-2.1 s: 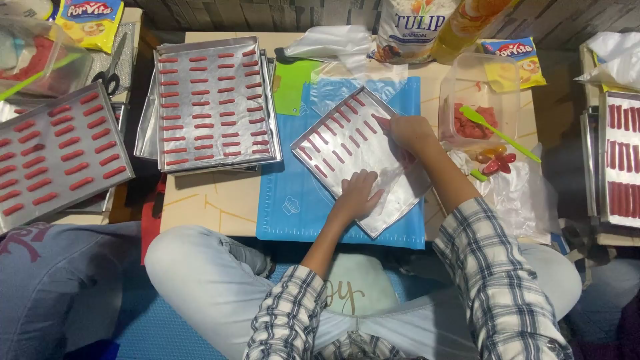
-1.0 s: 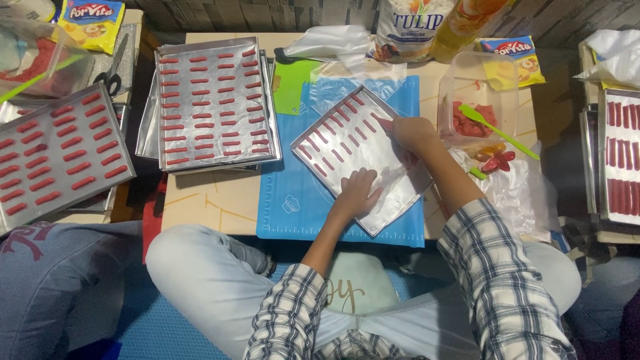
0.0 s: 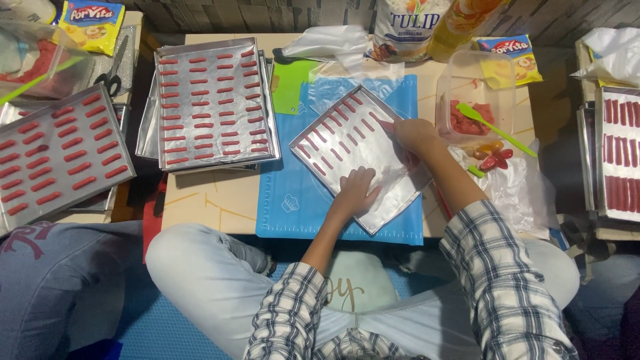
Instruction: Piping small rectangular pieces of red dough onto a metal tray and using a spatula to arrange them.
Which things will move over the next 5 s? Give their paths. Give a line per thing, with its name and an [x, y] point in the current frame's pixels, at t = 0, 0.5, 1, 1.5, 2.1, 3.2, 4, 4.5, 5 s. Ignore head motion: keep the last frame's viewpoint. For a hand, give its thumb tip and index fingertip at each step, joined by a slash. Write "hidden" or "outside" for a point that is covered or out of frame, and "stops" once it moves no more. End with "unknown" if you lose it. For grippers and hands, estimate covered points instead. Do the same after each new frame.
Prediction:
metal tray with two rows of red dough: [361, 160] [361, 160] [361, 160] [361, 160] [367, 157] [365, 200] [359, 199] stops
piping bag of red dough: [407, 155] [408, 155] [408, 157] [456, 208] [497, 260] [450, 211] [439, 197] stops
red silicone spatula: [441, 201] [441, 201] [441, 201] [441, 201] [441, 201] hidden [452, 187] [443, 189] [444, 188]
left hand: [380, 188]/[374, 178] [380, 187]/[374, 177] [381, 186]/[374, 176] [380, 178]/[375, 173] [386, 226]/[395, 212] [308, 227]/[310, 211] [306, 215]/[305, 199] [311, 214]/[306, 215] [306, 211]/[300, 210]
right hand: [398, 129]/[404, 130] [397, 130]/[405, 131] [402, 122]/[405, 136] [458, 172]/[465, 174] [532, 201]/[508, 209] [439, 174]/[446, 164] [464, 205]/[469, 197] [448, 203]/[454, 196] [444, 216]/[429, 204]

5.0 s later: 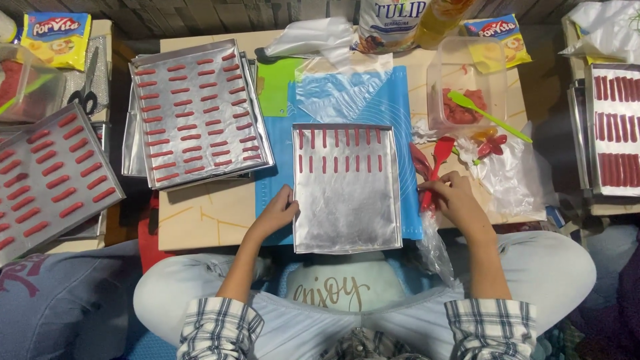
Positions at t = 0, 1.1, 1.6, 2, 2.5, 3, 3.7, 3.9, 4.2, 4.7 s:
metal tray with two rows of red dough: [346, 187] [358, 200] [362, 201] [364, 204] stops
red silicone spatula: [434, 173] [365, 175] [359, 170] [371, 178] [373, 184] [375, 187] [355, 205] stops
left hand: [297, 204]/[291, 203] [318, 225]/[314, 195] [320, 227]/[319, 196] [324, 233]/[321, 200] [326, 236]/[322, 203] [325, 237]/[322, 204] [320, 237]/[326, 203] stops
right hand: [436, 198]/[421, 187] [397, 192]/[389, 193] [386, 193]/[381, 186] [393, 202]/[393, 193] [397, 211]/[397, 203] [400, 214]/[400, 207] [372, 246]/[368, 232] [373, 241]/[370, 227] [374, 243]/[368, 229] [377, 244]/[369, 229]

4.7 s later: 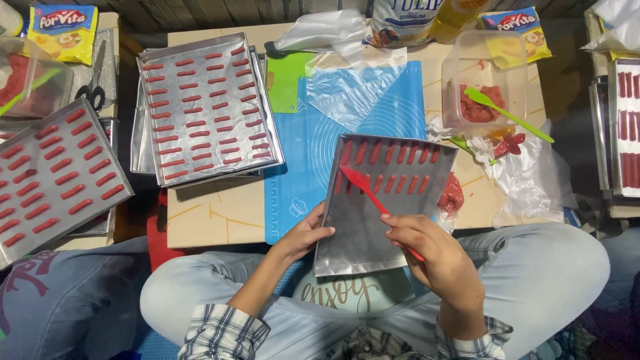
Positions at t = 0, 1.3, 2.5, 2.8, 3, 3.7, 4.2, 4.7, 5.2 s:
red silicone spatula: [381, 208] [398, 194] [388, 203] [390, 204] [388, 204] [387, 209] [400, 193] [398, 194] [395, 207]
right hand: [396, 248]/[388, 233] [406, 236]/[409, 226] [399, 241]/[401, 227] [401, 238]/[402, 226] [399, 239]/[400, 225] [399, 242]/[399, 228] [407, 232]/[409, 220] [410, 234]/[403, 219] [402, 242]/[407, 230]

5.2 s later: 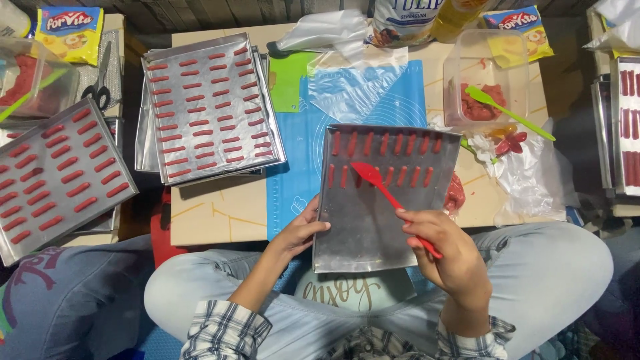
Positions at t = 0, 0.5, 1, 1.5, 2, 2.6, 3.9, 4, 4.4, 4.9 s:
red silicone spatula: [395, 205] [395, 202] [396, 206] [410, 190] [412, 190] [414, 193] [420, 197] [419, 196] [414, 193] [419, 191]
right hand: [402, 241]/[408, 228] [402, 237]/[406, 225] [408, 241]/[409, 231] [425, 229]/[414, 217] [426, 221]/[417, 212] [426, 231]/[417, 221] [438, 227]/[442, 223] [435, 226]/[440, 221] [433, 220]/[433, 216] [437, 216]/[434, 210]

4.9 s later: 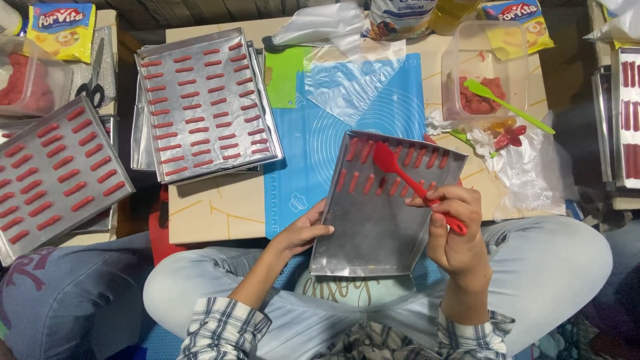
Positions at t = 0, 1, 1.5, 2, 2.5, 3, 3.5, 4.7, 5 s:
red silicone spatula: [418, 188] [409, 198] [404, 202] [405, 202] [419, 197] [412, 198] [419, 192] [425, 195] [427, 195]
left hand: [332, 232]/[335, 196] [328, 229]/[331, 190] [330, 231]/[333, 193] [329, 230]/[332, 193] [325, 225]/[326, 187] [329, 229]/[330, 191] [327, 228]/[329, 191] [321, 226]/[323, 188] [321, 227]/[324, 190]
right hand: [436, 213]/[433, 207] [419, 228]/[423, 218] [416, 231]/[417, 219] [416, 233]/[419, 219] [425, 222]/[433, 215] [415, 223]/[421, 216] [424, 215]/[428, 208] [430, 217]/[434, 206] [438, 218]/[441, 208]

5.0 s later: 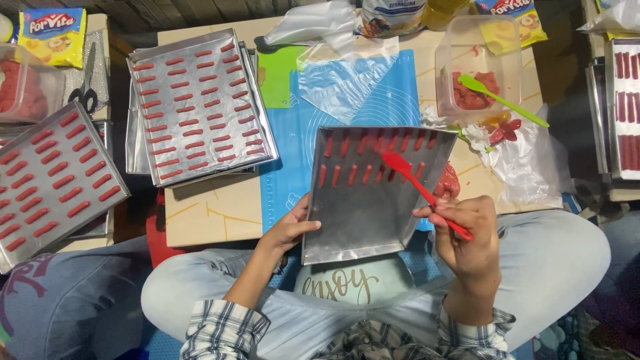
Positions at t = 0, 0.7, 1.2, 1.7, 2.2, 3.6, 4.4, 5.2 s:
metal tray with two rows of red dough: [373, 193] [366, 187] [369, 190] [368, 190] [366, 187] [364, 187] [365, 188] [364, 176]
red silicone spatula: [425, 193] [439, 191] [437, 189] [437, 192] [449, 189] [463, 182] [465, 183] [399, 223]
left hand: [320, 226]/[322, 190] [312, 219]/[312, 181] [314, 224]/[316, 186] [313, 225]/[316, 188] [307, 220]/[307, 183] [301, 222]/[307, 182] [301, 221]/[307, 181] [309, 214]/[309, 173]
right hand: [436, 216]/[439, 206] [448, 217]/[456, 205] [448, 210]/[455, 202] [454, 212]/[462, 205] [460, 205]/[472, 201] [469, 199]/[486, 198] [474, 199]/[493, 198] [399, 262]/[402, 249]

